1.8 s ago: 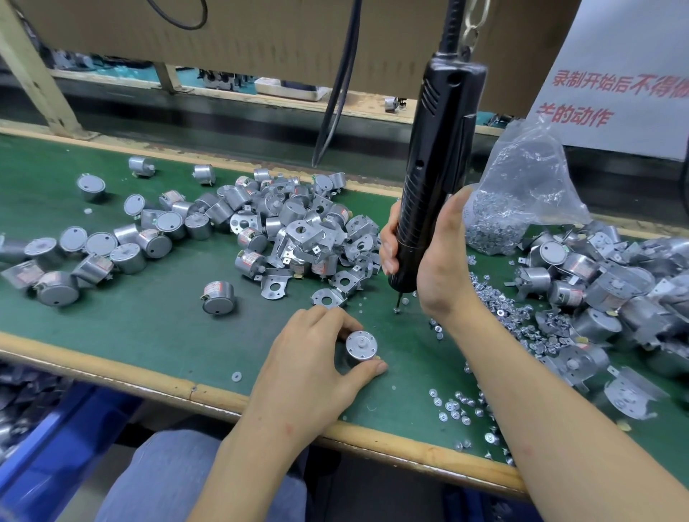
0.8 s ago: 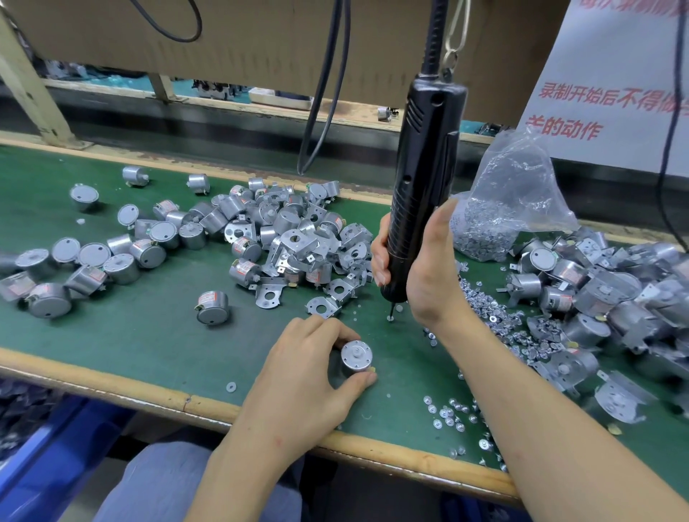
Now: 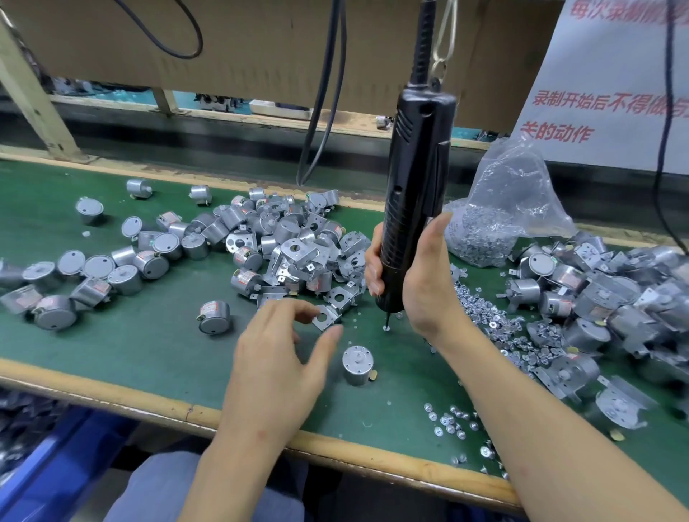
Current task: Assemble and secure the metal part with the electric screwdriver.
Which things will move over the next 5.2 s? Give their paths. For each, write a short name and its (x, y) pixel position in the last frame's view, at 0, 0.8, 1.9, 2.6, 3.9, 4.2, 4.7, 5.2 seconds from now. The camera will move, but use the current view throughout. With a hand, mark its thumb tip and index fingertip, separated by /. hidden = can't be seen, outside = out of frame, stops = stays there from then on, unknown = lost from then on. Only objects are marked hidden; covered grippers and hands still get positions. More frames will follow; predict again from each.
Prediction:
black electric screwdriver: (413, 199) (417, 189) (447, 165) (407, 177) (374, 185) (370, 185) (445, 170) (440, 186)
metal mounting bracket: (326, 316) (300, 332) (353, 351) stops
left hand: (343, 330)/(320, 317) (318, 325)/(306, 344) (361, 376)/(358, 331) (365, 381)/(357, 335) (365, 381)/(356, 342) (366, 381)/(357, 343) (369, 383)/(359, 338) (369, 382)/(360, 336)
right hand: (443, 202)/(370, 248) (447, 200)/(368, 247) (475, 200)/(374, 251) (428, 209)/(348, 257) (385, 203)/(333, 270) (382, 207)/(331, 269) (475, 186)/(395, 238) (460, 195)/(391, 239)

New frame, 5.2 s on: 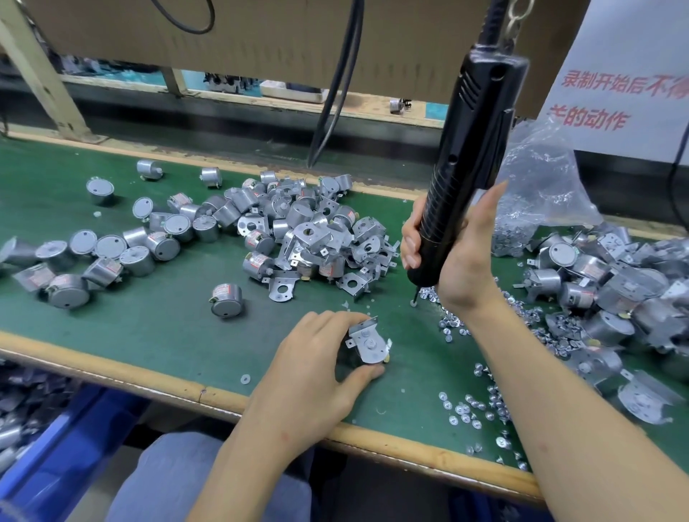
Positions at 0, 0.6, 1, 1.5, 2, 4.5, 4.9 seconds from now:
black electric screwdriver: (467, 167) (464, 168) (464, 158) (441, 162) (427, 171) (425, 165) (423, 165)
left hand: (383, 369)/(375, 323) (384, 369)/(374, 322) (384, 368)/(373, 323) (379, 366)/(370, 331) (378, 363)/(368, 336) (530, 342)/(557, 332) (267, 308)/(238, 277)
right hand: (490, 175)/(410, 224) (489, 175)/(410, 222) (490, 167)/(409, 219) (481, 196)/(377, 265) (454, 194)/(360, 270) (433, 177)/(394, 210) (404, 175)/(388, 191)

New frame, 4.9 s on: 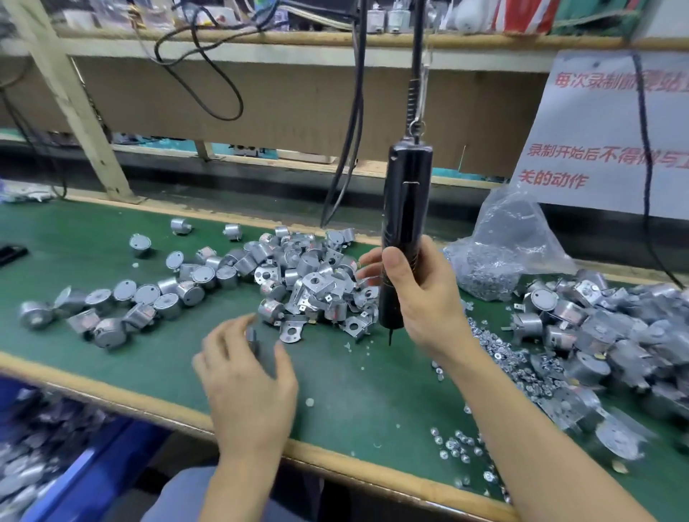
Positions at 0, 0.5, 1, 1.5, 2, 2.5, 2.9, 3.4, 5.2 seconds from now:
black electric screwdriver: (404, 231) (438, 211) (432, 228) (432, 232) (434, 231) (436, 231) (437, 231) (436, 232) (430, 229)
round silver motor: (251, 340) (265, 332) (367, 367) (378, 372) stops
metal mounting bracket: (356, 327) (356, 327) (356, 327) (356, 327) (356, 327) (356, 327) (356, 327) (356, 327) (338, 362)
left hand: (277, 348)/(254, 321) (280, 338)/(268, 316) (392, 382)/(377, 367) (393, 397)/(377, 389) (387, 399)/(377, 389) (389, 398)/(376, 389) (388, 398)/(377, 390) (388, 398)/(377, 391) (360, 358)/(357, 356)
right hand: (386, 242)/(379, 249) (469, 195)/(411, 242) (454, 222)/(404, 262) (453, 230)/(406, 268) (452, 227)/(405, 267) (457, 231)/(404, 268) (457, 232)/(406, 267) (454, 232)/(406, 269) (452, 232)/(396, 268)

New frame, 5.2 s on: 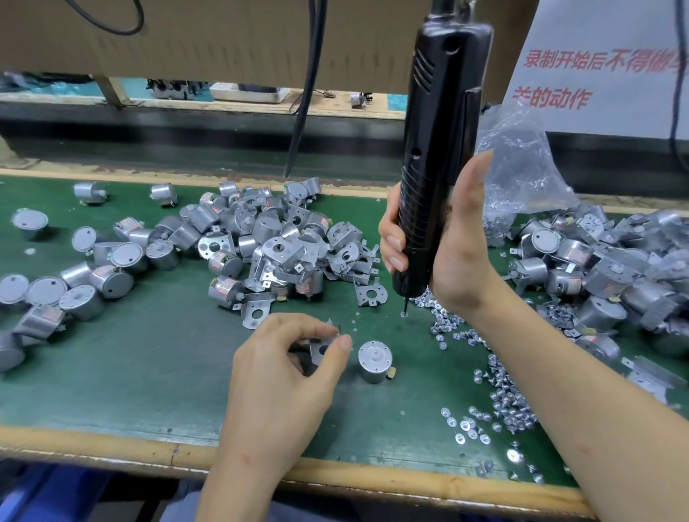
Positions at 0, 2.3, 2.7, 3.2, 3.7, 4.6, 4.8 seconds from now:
black electric screwdriver: (437, 159) (426, 178) (411, 175) (460, 132) (454, 157) (442, 160) (439, 161)
metal mounting bracket: (321, 347) (374, 359) (374, 359) (373, 351) stops
left hand: (348, 340)/(344, 338) (384, 378)/(369, 349) (388, 377)/(369, 346) (388, 377)/(382, 340) (384, 382)/(382, 336) stops
right hand: (479, 156)/(387, 220) (447, 184)/(367, 290) (459, 187)/(353, 269) (522, 141)/(401, 206) (493, 155)/(403, 213) (484, 162)/(392, 220) (481, 165)/(390, 222)

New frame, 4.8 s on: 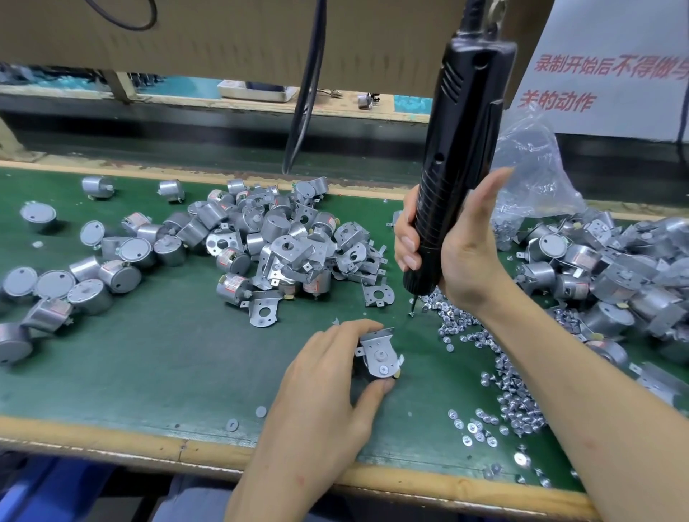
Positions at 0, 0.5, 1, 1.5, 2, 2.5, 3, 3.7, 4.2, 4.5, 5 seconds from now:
black electric screwdriver: (455, 164) (447, 169) (480, 137) (448, 150) (442, 150) (428, 158) (418, 161) (505, 120) (451, 141) (446, 142) (446, 152)
round silver motor: (379, 365) (380, 365) (379, 367) (380, 366) (379, 367) (380, 366) (381, 366) (509, 333) outside outside hidden
metal mounting bracket: (379, 353) (380, 353) (380, 354) (380, 356) (379, 356) (380, 356) (381, 357) (471, 315) outside outside hidden
left hand: (393, 382)/(391, 335) (392, 383)/(391, 337) (389, 379)/(384, 337) (392, 379)/(383, 343) (392, 379)/(384, 341) (389, 376)/(387, 337) (391, 377)/(389, 339) (478, 352)/(451, 301) unknown
right hand: (499, 168)/(403, 223) (489, 169)/(400, 227) (545, 167)/(409, 218) (491, 173)/(374, 228) (483, 179)/(370, 233) (466, 186)/(360, 243) (444, 190)/(357, 252) (573, 114)/(446, 174) (511, 140)/(409, 204) (503, 138)/(401, 211) (489, 143)/(393, 208)

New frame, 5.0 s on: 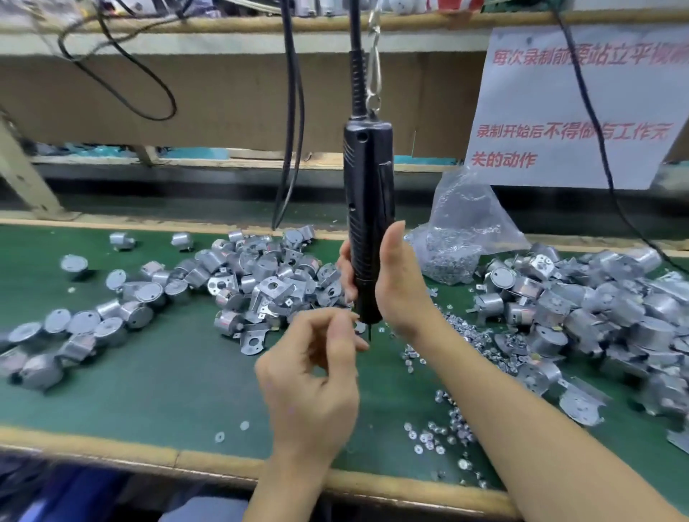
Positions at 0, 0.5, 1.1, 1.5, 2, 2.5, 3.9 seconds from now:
black electric screwdriver: (369, 215) (393, 208) (393, 218) (392, 221) (393, 222) (396, 221) (373, 218)
round silver motor: (228, 323) (229, 330) (199, 343) (210, 336) (334, 375) stops
left hand: (339, 310)/(355, 318) (237, 324)/(234, 312) (203, 342)/(192, 333) (232, 327)/(205, 333) (367, 384)/(325, 369) (356, 388)/(332, 369) (268, 357)/(258, 339)
right hand: (386, 213)/(343, 255) (414, 205)/(362, 244) (413, 211)/(365, 257) (411, 215)/(365, 259) (410, 217)/(365, 262) (411, 217)/(366, 261) (394, 224)/(343, 265)

